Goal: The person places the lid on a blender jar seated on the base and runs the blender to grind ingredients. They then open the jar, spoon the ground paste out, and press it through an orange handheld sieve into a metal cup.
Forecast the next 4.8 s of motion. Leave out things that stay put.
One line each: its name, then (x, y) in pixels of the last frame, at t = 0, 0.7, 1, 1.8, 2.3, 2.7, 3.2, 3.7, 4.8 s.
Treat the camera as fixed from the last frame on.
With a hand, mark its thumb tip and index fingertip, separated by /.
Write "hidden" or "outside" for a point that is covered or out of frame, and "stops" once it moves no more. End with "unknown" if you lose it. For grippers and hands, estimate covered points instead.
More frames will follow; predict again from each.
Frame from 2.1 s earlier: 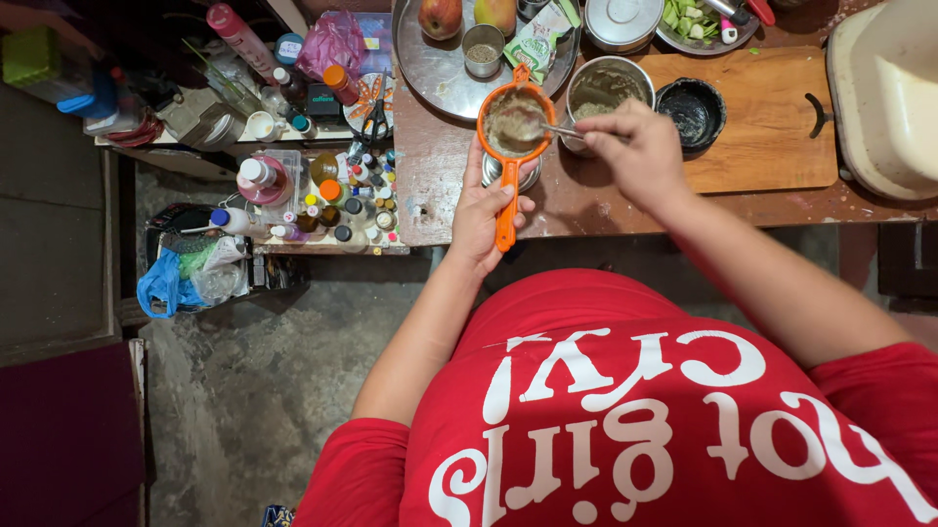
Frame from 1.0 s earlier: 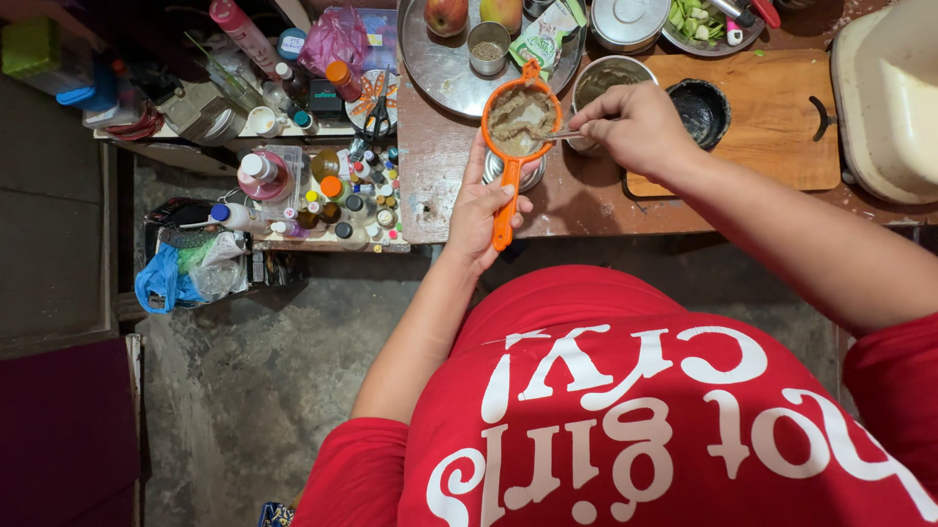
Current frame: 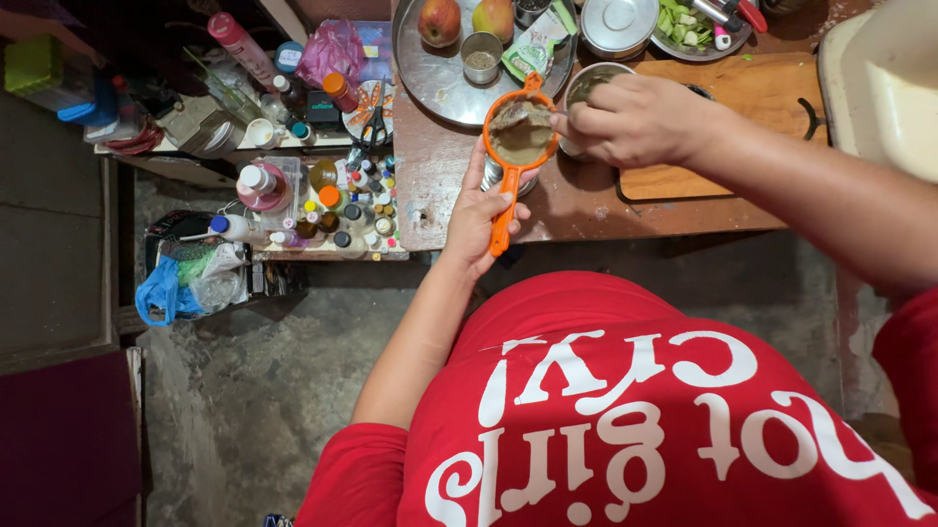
orange handheld sieve: (517, 145) (525, 146) (527, 146) (530, 147) (538, 152) (537, 147) stops
metal spoon: (554, 120) (555, 168) (543, 176) (565, 145) (585, 139) (586, 105) (575, 90) stops
left hand: (508, 198)/(479, 138) (523, 200)/(486, 144) (527, 197)/(489, 146) (521, 191)/(491, 148) (519, 200)/(502, 143) (520, 196)/(501, 137) stops
right hand: (579, 133)/(555, 120) (567, 181)/(561, 173) (562, 182)/(551, 174) (587, 171)/(581, 151) (606, 128)/(608, 125) (596, 90)/(608, 72) (572, 77)/(571, 78) (576, 72)/(578, 68) (573, 72)/(578, 71)

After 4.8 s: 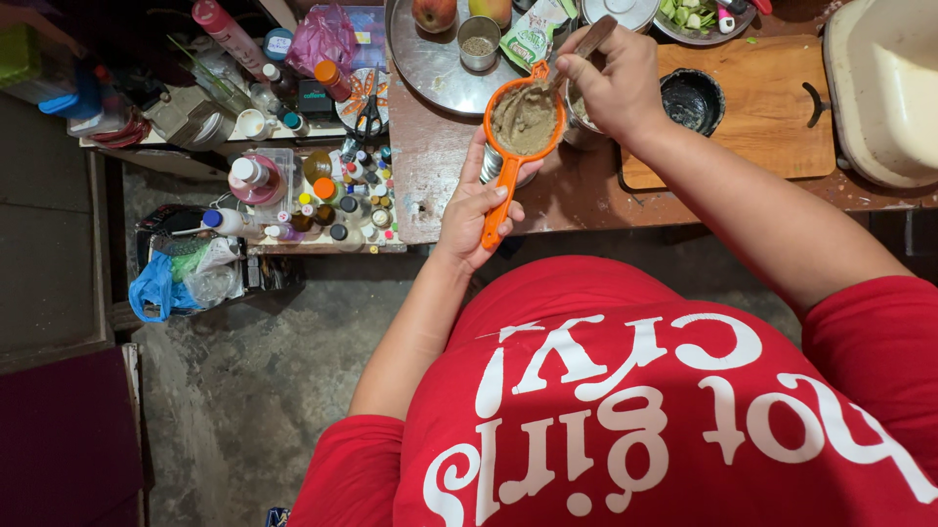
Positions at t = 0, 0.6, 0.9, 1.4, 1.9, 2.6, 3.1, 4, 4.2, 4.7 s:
metal spoon: (561, 73) (561, 71) (561, 71) (580, 71) (566, 77) (578, 85) (567, 81) (569, 91) (567, 92) (567, 83)
right hand: (561, 57)/(565, 56) (557, 54)/(560, 52) (560, 52)/(565, 51) (583, 54)/(585, 53) (567, 60)/(572, 59) (578, 66)/(580, 65) (566, 66)/(569, 66) (569, 81)/(575, 81) (567, 84)/(576, 82) (568, 64)/(574, 63)

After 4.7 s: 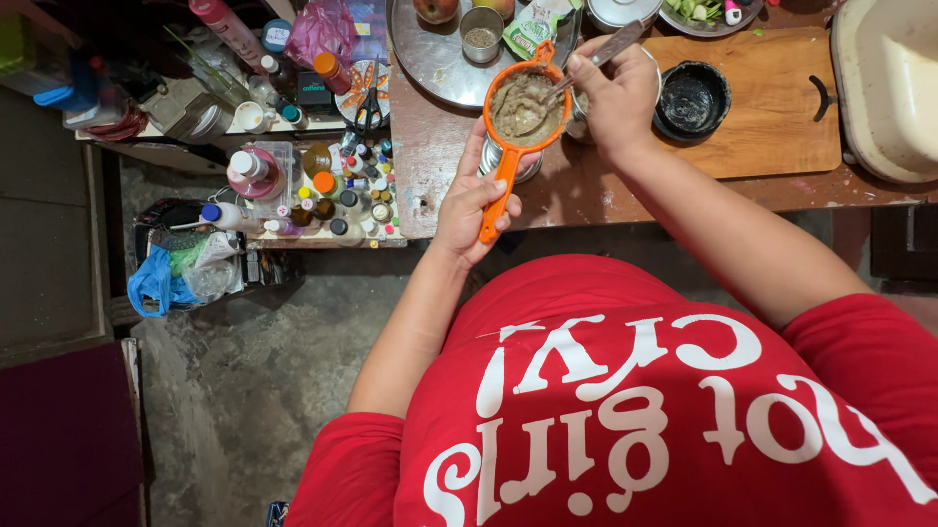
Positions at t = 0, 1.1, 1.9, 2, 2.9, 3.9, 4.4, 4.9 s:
metal spoon: (572, 78) (575, 74) (578, 64) (572, 61) (565, 94) (566, 148) (557, 148) (556, 151)
left hand: (502, 185)/(481, 118) (505, 188)/(487, 122) (496, 186)/(479, 118) (497, 186)/(481, 118) (494, 185)/(481, 119) (524, 189)/(494, 131) (533, 193)/(501, 141) (524, 189)/(494, 139)
right hand: (573, 58)/(579, 57) (574, 54)/(582, 53) (578, 47)/(582, 48) (569, 49)/(572, 48) (569, 98)/(579, 98) (575, 153)/(583, 155) (561, 153)/(571, 156) (576, 181)/(566, 171)

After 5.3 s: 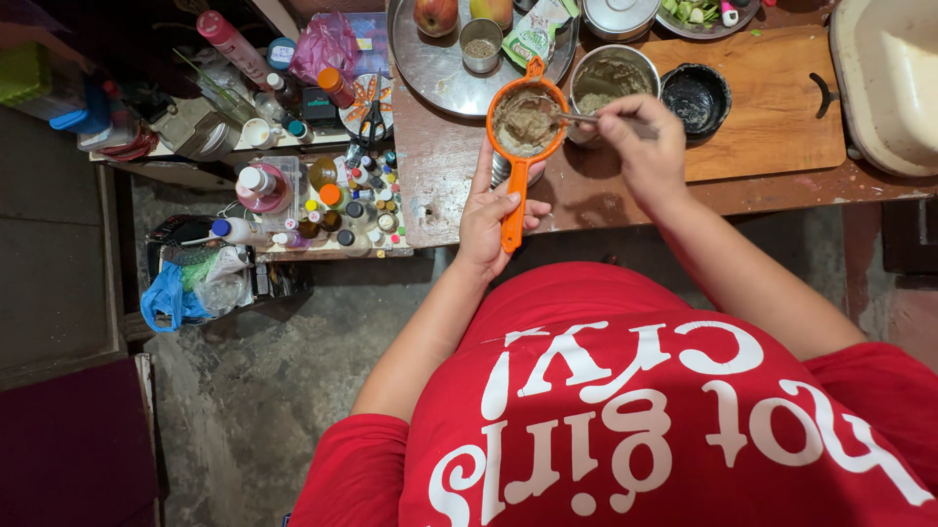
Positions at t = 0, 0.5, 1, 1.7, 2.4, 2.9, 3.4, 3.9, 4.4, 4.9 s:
metal spoon: (580, 119) (589, 103) (570, 87) (571, 88) (569, 95) (579, 105) (575, 92) (574, 105) (562, 100) (552, 121)
left hand: (515, 197)/(486, 138) (510, 195)/(482, 136) (497, 188)/(471, 124) (496, 184)/(477, 122) (498, 190)/(479, 126) (500, 190)/(481, 125) (501, 189)/(483, 126) (498, 187)/(478, 123) (498, 187)/(479, 125) (505, 188)/(489, 123)
right hand: (597, 123)/(598, 114) (612, 90)/(612, 94) (583, 66)/(583, 75) (593, 78)/(596, 85) (587, 90)/(593, 93) (591, 90)/(592, 95) (592, 80)/(599, 85) (592, 93)/(595, 97) (584, 103)/(595, 104) (566, 132)/(565, 125)

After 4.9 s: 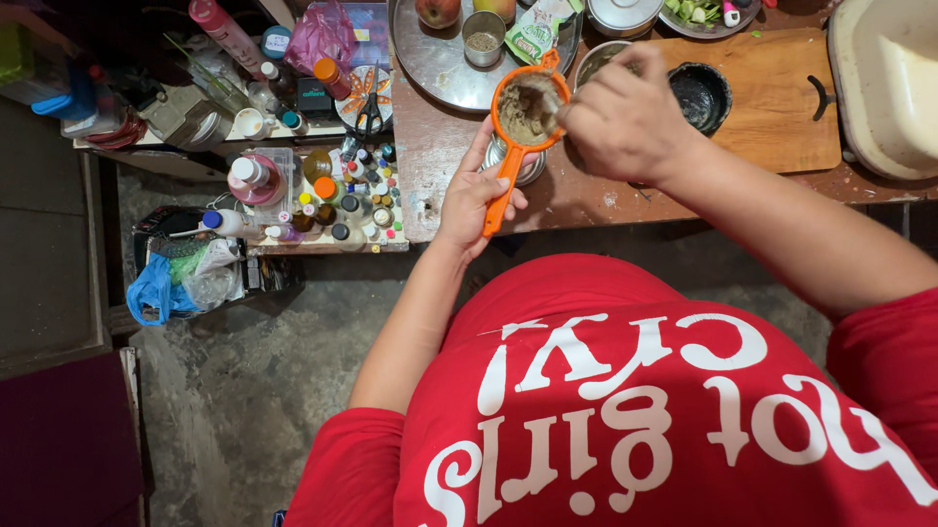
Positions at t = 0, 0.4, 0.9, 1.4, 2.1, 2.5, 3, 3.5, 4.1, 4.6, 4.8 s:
metal spoon: (554, 116) (566, 117) (557, 150) (579, 113) (585, 110) (587, 91) (600, 91) (587, 87) (580, 83) (578, 87) (593, 85)
right hand: (567, 127)/(566, 121) (603, 133)/(583, 129) (574, 158)/(577, 157) (594, 132)/(594, 128) (605, 97)/(601, 100) (606, 75)/(602, 81) (620, 92)/(623, 89) (608, 74)/(608, 79) (605, 83)/(612, 84) (603, 90)/(611, 92) (612, 72)/(612, 76)

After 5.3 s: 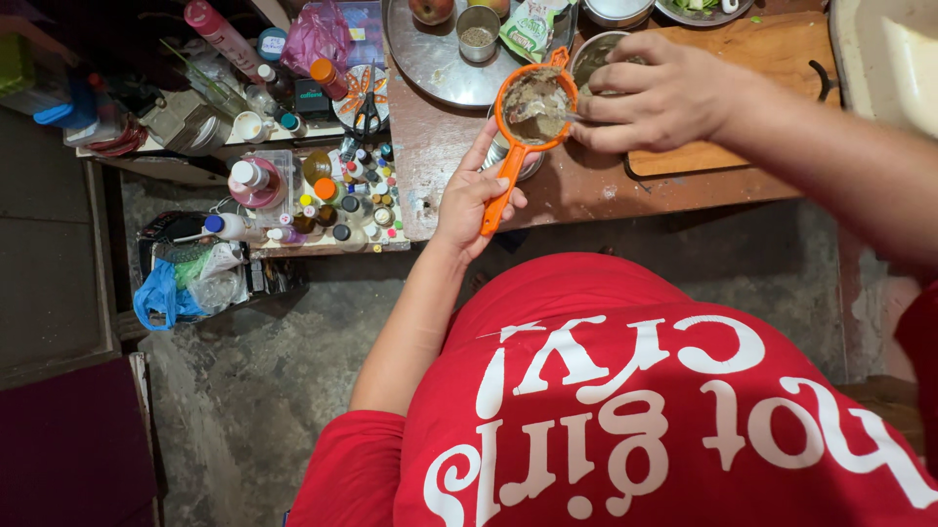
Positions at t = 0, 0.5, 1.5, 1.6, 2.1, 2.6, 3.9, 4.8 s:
metal spoon: (566, 116) (574, 132) (546, 130) (548, 139) (586, 92) (577, 108) (593, 92) (588, 94)
right hand: (604, 123)/(579, 124) (593, 151)/(595, 149) (567, 165)/(549, 142) (574, 168)/(552, 147) (607, 127)/(593, 106) (591, 126)/(580, 107) (618, 94)/(601, 88) (607, 81)/(588, 84)

